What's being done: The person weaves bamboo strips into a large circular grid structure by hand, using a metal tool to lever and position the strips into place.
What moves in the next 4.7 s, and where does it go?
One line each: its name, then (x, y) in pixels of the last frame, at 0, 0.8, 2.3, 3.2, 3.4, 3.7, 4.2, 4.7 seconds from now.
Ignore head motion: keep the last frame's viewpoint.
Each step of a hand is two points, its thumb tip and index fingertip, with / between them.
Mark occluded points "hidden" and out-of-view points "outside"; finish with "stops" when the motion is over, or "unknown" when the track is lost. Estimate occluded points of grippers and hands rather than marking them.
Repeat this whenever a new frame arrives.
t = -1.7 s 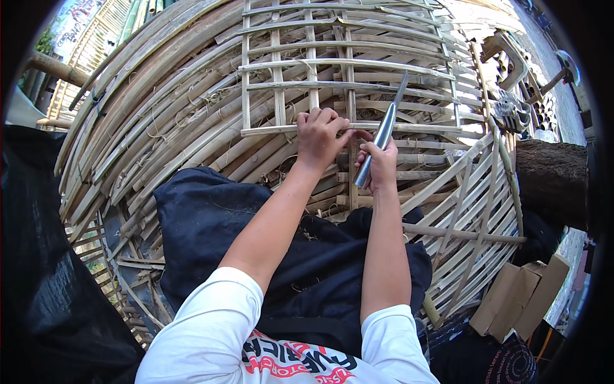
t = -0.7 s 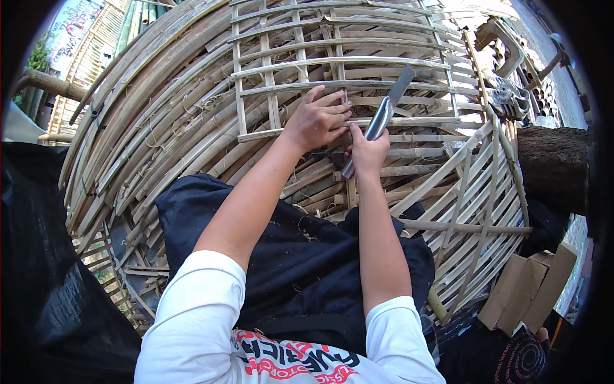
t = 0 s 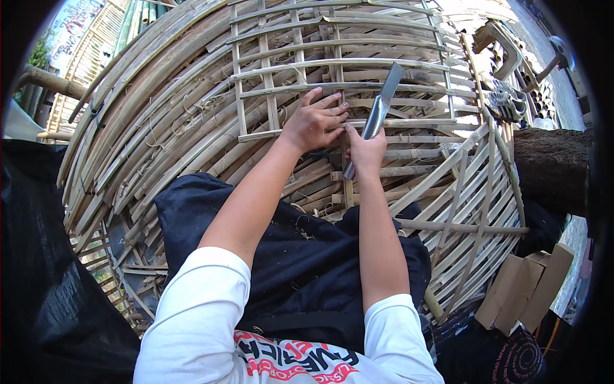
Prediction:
metal-handled knife: (377, 115) (379, 111) (374, 92) (370, 92) (370, 94) (371, 93) (366, 93) (369, 97)
woven bamboo lattice panel: (336, 44) (330, 44) (331, 45) (341, 49) (340, 50) (338, 49) (337, 48) (340, 63)
narrow bamboo cross strip: (339, 50) (337, 47) (340, 50) (346, 55) (347, 56) (347, 55) (346, 54) (349, 68)
left hand: (339, 129)/(346, 118) (341, 129)/(346, 118) (337, 131)/(343, 116) (343, 131)/(350, 113) (344, 132)/(356, 116) (345, 131)/(356, 119) (342, 129)/(353, 118) (351, 133)/(355, 120)
right hand: (348, 123)/(364, 130) (348, 122)/(361, 130) (351, 121)/(370, 118) (360, 122)/(375, 116) (363, 122)/(377, 115) (364, 120)/(378, 115) (360, 121)/(375, 118) (364, 125)/(379, 122)

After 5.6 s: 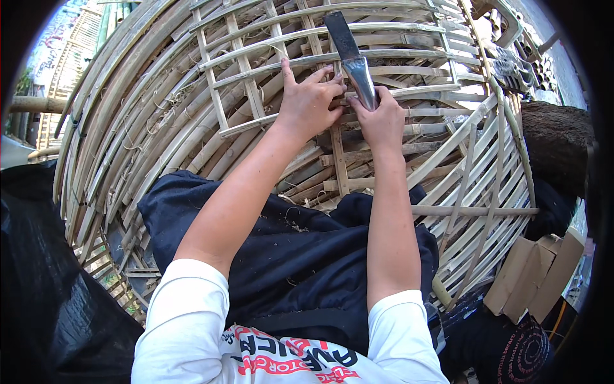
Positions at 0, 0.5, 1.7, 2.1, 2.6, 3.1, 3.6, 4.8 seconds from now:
metal-handled knife: (355, 66) (358, 67) (359, 67) (360, 68) (359, 68) (358, 68) (357, 68) (384, 146)
right hand: (352, 97)/(369, 94) (354, 98)/(372, 95) (354, 98)/(373, 96) (354, 99)/(371, 96) (353, 99)/(371, 95) (352, 98)/(371, 96) (352, 99)/(370, 96) (391, 176)/(401, 150)

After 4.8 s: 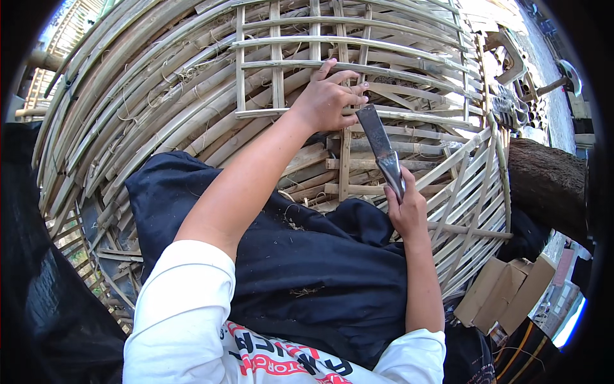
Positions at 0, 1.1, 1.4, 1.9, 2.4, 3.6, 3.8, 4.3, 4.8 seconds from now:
metal-handled knife: (386, 159) (398, 163) (400, 159) (402, 165) (396, 158) (396, 166) (401, 164) (396, 155) (385, 156)
woven bamboo lattice panel: (357, 42) (356, 37) (354, 38) (354, 42) (355, 44) (363, 57) (367, 60) (373, 66) (375, 69)
narrow bamboo cross strip: (366, 44) (369, 39) (368, 40) (369, 43) (368, 47) (365, 60) (365, 61) (366, 72) (360, 73)

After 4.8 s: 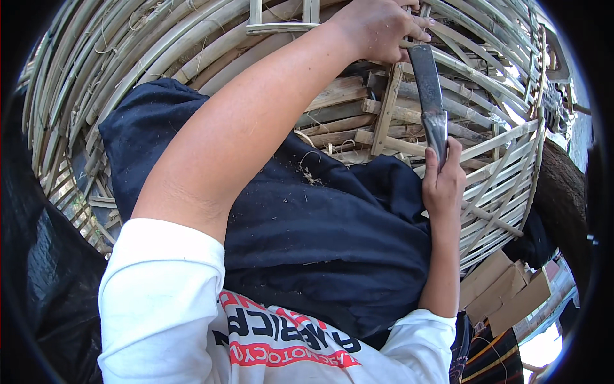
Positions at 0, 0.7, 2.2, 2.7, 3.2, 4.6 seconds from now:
metal-handled knife: (435, 115) (440, 108) (440, 109) (463, 117) (462, 111) (449, 43)
woven bamboo lattice panel: (446, 12) (453, 22) (447, 18) (432, 3) outside outside
narrow bamboo cross strip: (425, 10) hidden hidden (424, 9) outside outside
left hand: (417, 55)/(426, 39) (416, 55)/(426, 38) (418, 58)/(428, 38) (414, 56)/(424, 38) (382, 60)/(410, 27) (317, 55)/(326, 24)
right hand: (435, 149)/(451, 136) (437, 144)/(453, 133) (436, 147)/(452, 136) (446, 151)/(461, 146) (439, 129)/(444, 128) (419, 58)/(436, 68)

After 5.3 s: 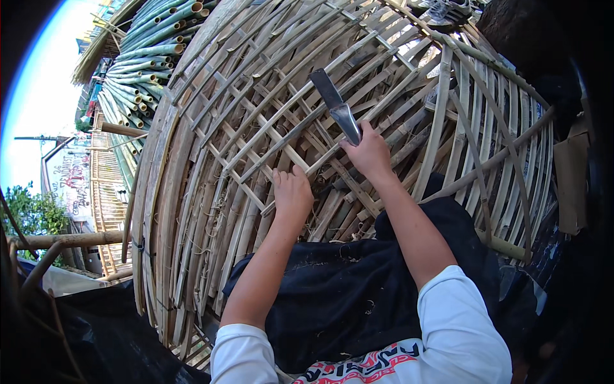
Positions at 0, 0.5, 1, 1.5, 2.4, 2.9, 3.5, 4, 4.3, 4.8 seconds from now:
metal-handled knife: (341, 112) (341, 112) (346, 109) (348, 110) (372, 164) (370, 159) (370, 162) (370, 158) (371, 119) (349, 122)
woven bamboo lattice panel: (273, 94) (273, 87) (280, 87) (282, 83) (286, 87) (285, 84) (284, 85) (286, 91) (291, 88) (293, 98)
left hand: (301, 182)/(298, 177) (302, 177)/(299, 175) (308, 178)/(299, 170) (308, 177)/(300, 168) (311, 172)/(304, 167) (309, 170)/(302, 164) (312, 168)/(304, 162) (308, 166)/(301, 160) (310, 170)/(303, 165) (304, 175)/(298, 171)
right hand: (344, 142)/(358, 131) (343, 141)/(358, 130) (347, 140)/(361, 127) (348, 138)/(361, 129) (387, 180)/(395, 165) (384, 180)/(393, 166) (380, 181)/(387, 164) (380, 175)/(386, 157) (368, 152)/(376, 146) (344, 152)/(353, 142)

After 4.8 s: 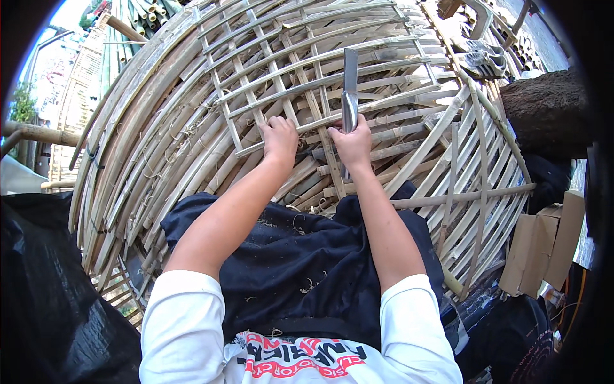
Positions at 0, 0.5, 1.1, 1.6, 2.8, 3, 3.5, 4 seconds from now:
metal-handled knife: (350, 104) (338, 106) (362, 124) (365, 126) (371, 132) (372, 132) (371, 136) (385, 141)
woven bamboo lattice panel: (309, 60) (306, 54) (305, 43) (303, 49) (310, 34) (310, 35) (311, 39) (311, 45)
narrow bamboo cross strip: (316, 60) (316, 60) (316, 60) (315, 53) (313, 43) (313, 43) (316, 44) (320, 49)
left hand: (283, 134)/(280, 128) (275, 136)/(271, 130) (290, 140)/(290, 124) (323, 127)/(333, 114) (304, 3)/(282, 8) (301, 2)/(280, 7) (292, 4)/(282, 4) (286, 7)/(281, 4)
right hand: (333, 128)/(344, 123) (333, 136)/(341, 126) (342, 141)/(352, 133) (335, 135)/(349, 132) (343, 129)/(353, 133) (343, 130)/(354, 133) (343, 130)/(358, 132) (364, 130)/(374, 133)

